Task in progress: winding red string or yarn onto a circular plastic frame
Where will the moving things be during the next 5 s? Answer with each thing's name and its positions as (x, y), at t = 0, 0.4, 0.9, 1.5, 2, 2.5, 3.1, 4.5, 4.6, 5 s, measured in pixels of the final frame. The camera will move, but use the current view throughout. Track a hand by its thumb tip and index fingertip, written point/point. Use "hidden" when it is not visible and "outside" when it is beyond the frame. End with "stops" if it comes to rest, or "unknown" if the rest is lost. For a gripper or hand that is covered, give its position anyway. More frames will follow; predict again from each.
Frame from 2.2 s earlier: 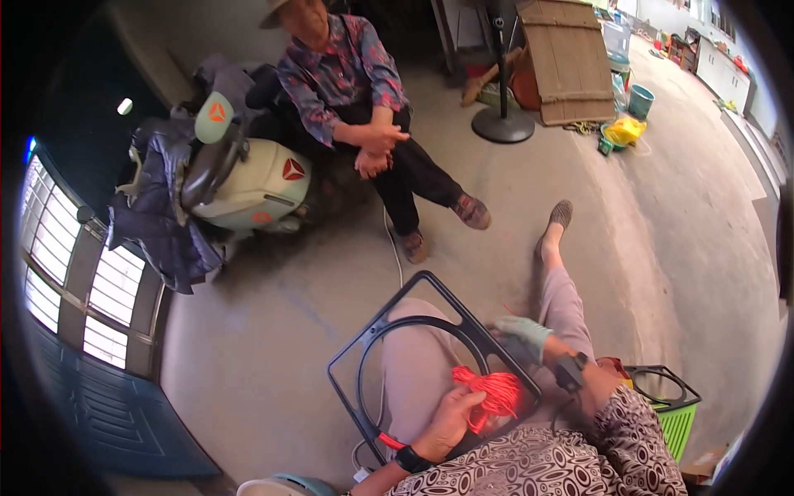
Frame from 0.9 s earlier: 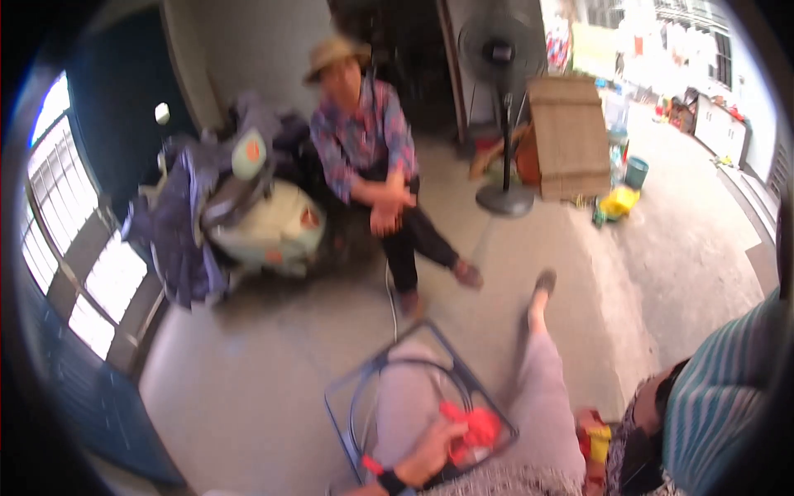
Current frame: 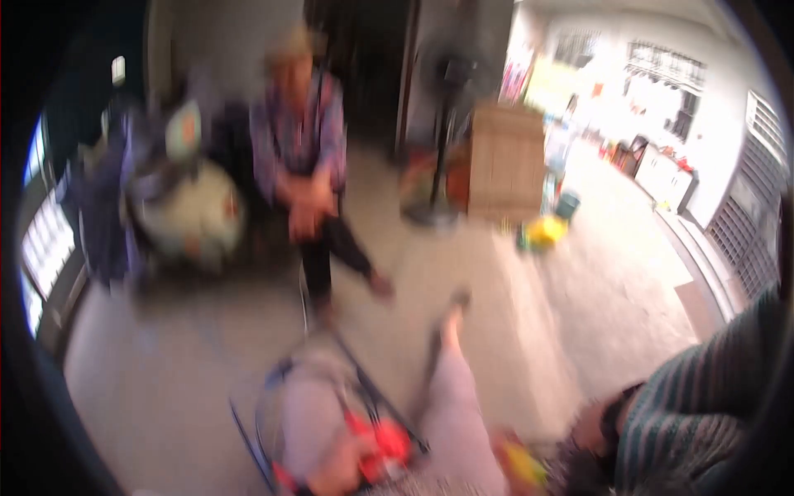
black plastic frame with circular ring: (325, 419) (337, 413) (342, 415) (346, 416) (347, 419) (354, 415) (342, 418) stops
bundle of red string: (383, 439) (395, 432) (400, 434) (435, 382) (514, 438) (555, 417) (399, 438) (468, 434) (425, 445) (403, 434)
left hand: (384, 437)/(398, 432) (381, 430)/(391, 425) (382, 429)/(395, 427) (381, 427)/(399, 440) (389, 431)/(394, 436) (393, 431)/(392, 436) (387, 430)/(397, 433) (391, 431)/(389, 434) (391, 432)/(390, 435) (378, 422)/(397, 428)
right hand: (599, 253)/(601, 207) (548, 323)/(549, 296) (445, 383)/(440, 379) (456, 376)/(448, 375) (531, 415)/(511, 417) (560, 401)/(548, 400) (405, 422)/(393, 428) (480, 430)/(470, 425) (436, 445)/(427, 438) (407, 409)/(397, 413)

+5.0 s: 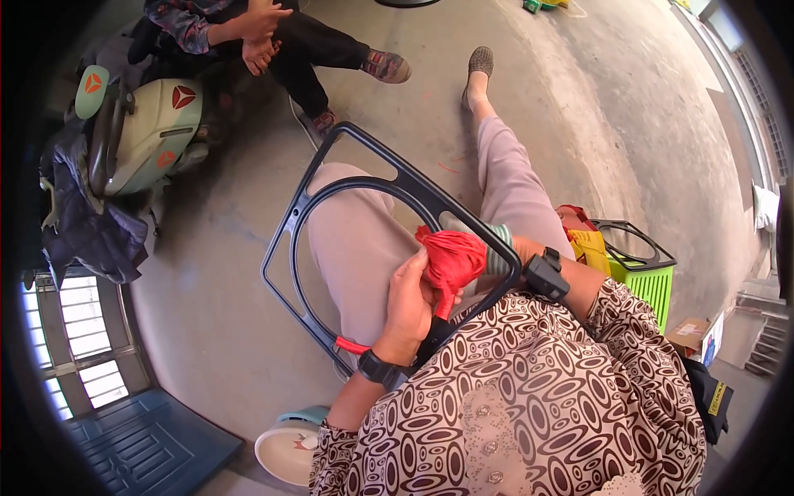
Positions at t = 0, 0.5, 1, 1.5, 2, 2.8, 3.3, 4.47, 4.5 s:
bundle of red string: (453, 255) (598, 178) (592, 188) (454, 265) (500, 183) (621, 201) (486, 271) (621, 202) (614, 202)
left hand: (418, 252)/(442, 250) (419, 253)/(451, 258) (439, 254)/(440, 260) (437, 254)/(450, 244) (406, 248)/(448, 259) (447, 261)/(448, 269) (443, 260)/(446, 267) (441, 253)/(451, 260) (441, 253)/(449, 261)
right hand: (446, 220)/(435, 229) (598, 155)/(584, 151) (594, 167)/(582, 172) (456, 246)/(443, 243) (524, 154)/(510, 155) (626, 181)/(617, 186) (500, 257)/(481, 241) (624, 174)/(606, 178) (616, 172)/(598, 176)

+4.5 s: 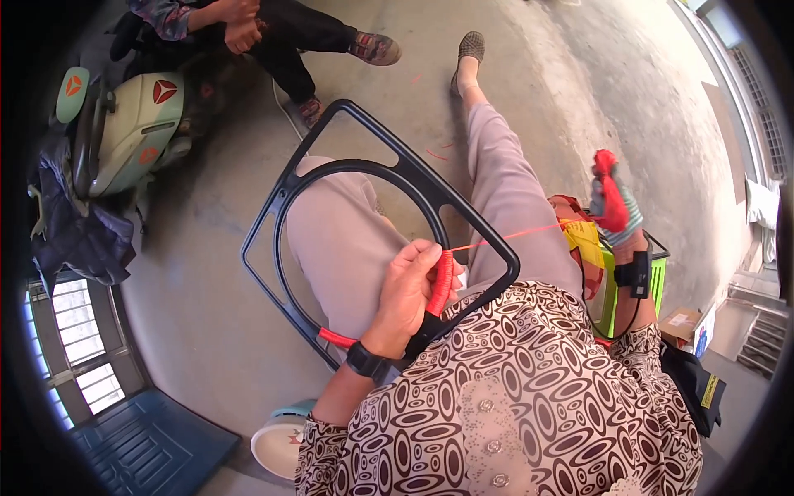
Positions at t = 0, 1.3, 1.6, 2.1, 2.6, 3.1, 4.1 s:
bundle of red string: (610, 195) (587, 172) (616, 181) (596, 188) (475, 265) (447, 252) (580, 216)
right hand: (614, 164)/(595, 168) (590, 142)/(573, 144) (620, 159)/(607, 160) (604, 161)/(587, 169) (483, 265)/(465, 250) (450, 242)/(437, 247) (587, 176)/(558, 188)

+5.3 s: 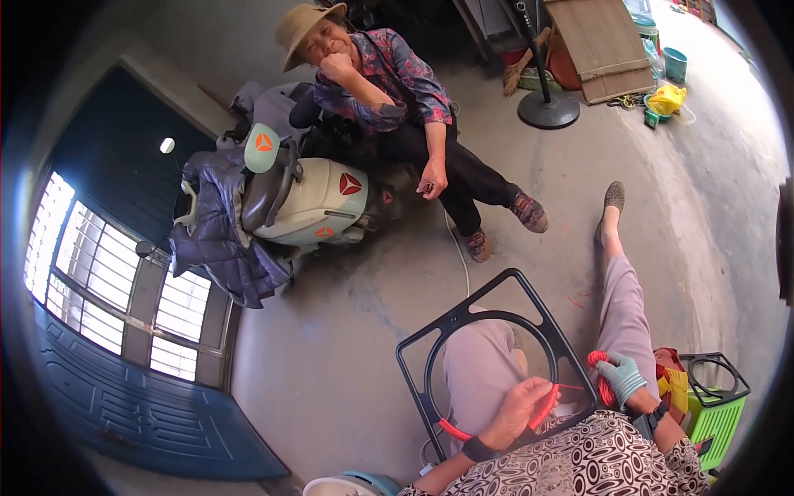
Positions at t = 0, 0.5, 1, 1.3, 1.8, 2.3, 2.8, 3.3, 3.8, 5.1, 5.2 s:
bundle of red string: (603, 378) (606, 375) (607, 377) (608, 376) (610, 376) (610, 375) (615, 375) stops
right hand: (600, 365)/(595, 361) (605, 363)/(600, 361) (608, 363)/(603, 365) (608, 361)/(603, 359) (608, 360)/(603, 360) (608, 361)/(603, 362) (613, 357)/(605, 357) (614, 352)/(607, 352) (615, 349)/(608, 350) (622, 349)/(614, 349) (615, 347)/(608, 348)

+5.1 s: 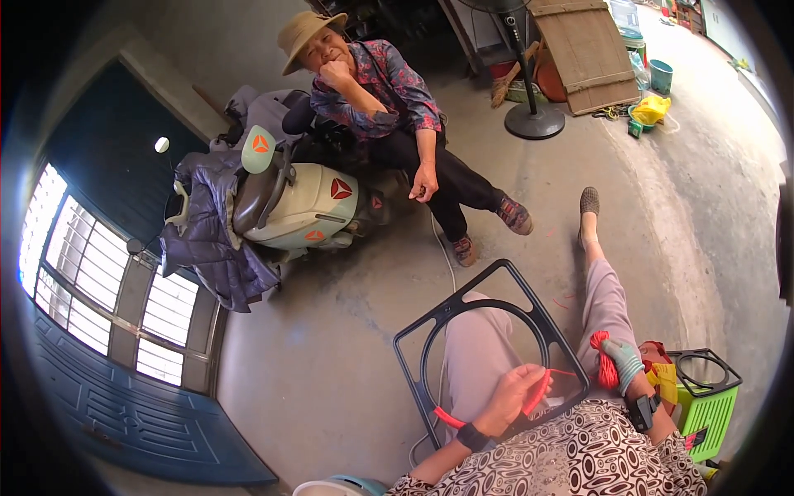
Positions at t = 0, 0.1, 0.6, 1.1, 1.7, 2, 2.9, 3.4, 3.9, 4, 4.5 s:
bundle of red string: (605, 360) (602, 362) (604, 360) (605, 361) (604, 360) (605, 360) (606, 361) (636, 338) (551, 377) (539, 377) (537, 350)
left hand: (539, 370)/(545, 373) (534, 370)/(539, 373) (538, 371)/(543, 374) (539, 372)/(544, 374) (539, 372)/(544, 375) (539, 372)/(544, 375) (539, 372)/(546, 377) (536, 372)/(543, 377) (541, 376)/(545, 367) (541, 376)/(547, 364) (522, 365)/(547, 372)
right hand: (606, 342)/(598, 343) (599, 340)/(592, 342) (604, 341)/(597, 343) (605, 342)/(598, 345) (605, 341)/(598, 343) (605, 341)/(597, 343) (605, 341)/(599, 344) (637, 318)/(628, 324) (553, 379)/(543, 354) (545, 376)/(538, 357) (571, 320)/(557, 322)

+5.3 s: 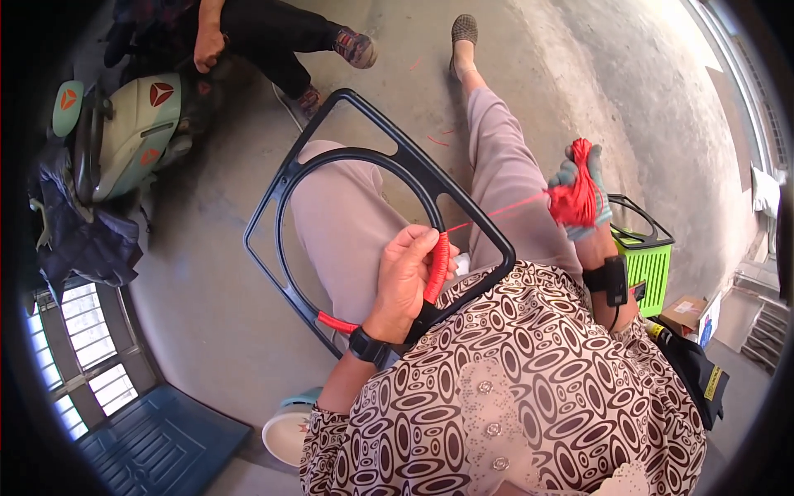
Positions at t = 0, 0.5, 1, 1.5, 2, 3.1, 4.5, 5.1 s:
bundle of red string: (576, 192) (466, 243) (423, 243) (534, 233) (555, 168) (559, 161) (466, 238) (695, 185)
left hand: (429, 231)/(433, 240) (436, 241)/(440, 241) (406, 231)/(436, 232) (430, 232)/(445, 243) (442, 236)/(445, 243) (445, 238)/(447, 237) (443, 234)/(450, 236) (455, 235)/(467, 242)
right hand: (596, 149)/(564, 152) (471, 255)/(446, 217) (444, 198)/(427, 210) (550, 190)/(528, 200) (586, 151)/(569, 151) (583, 141)/(560, 136) (477, 246)/(462, 219) (690, 145)/(674, 148)

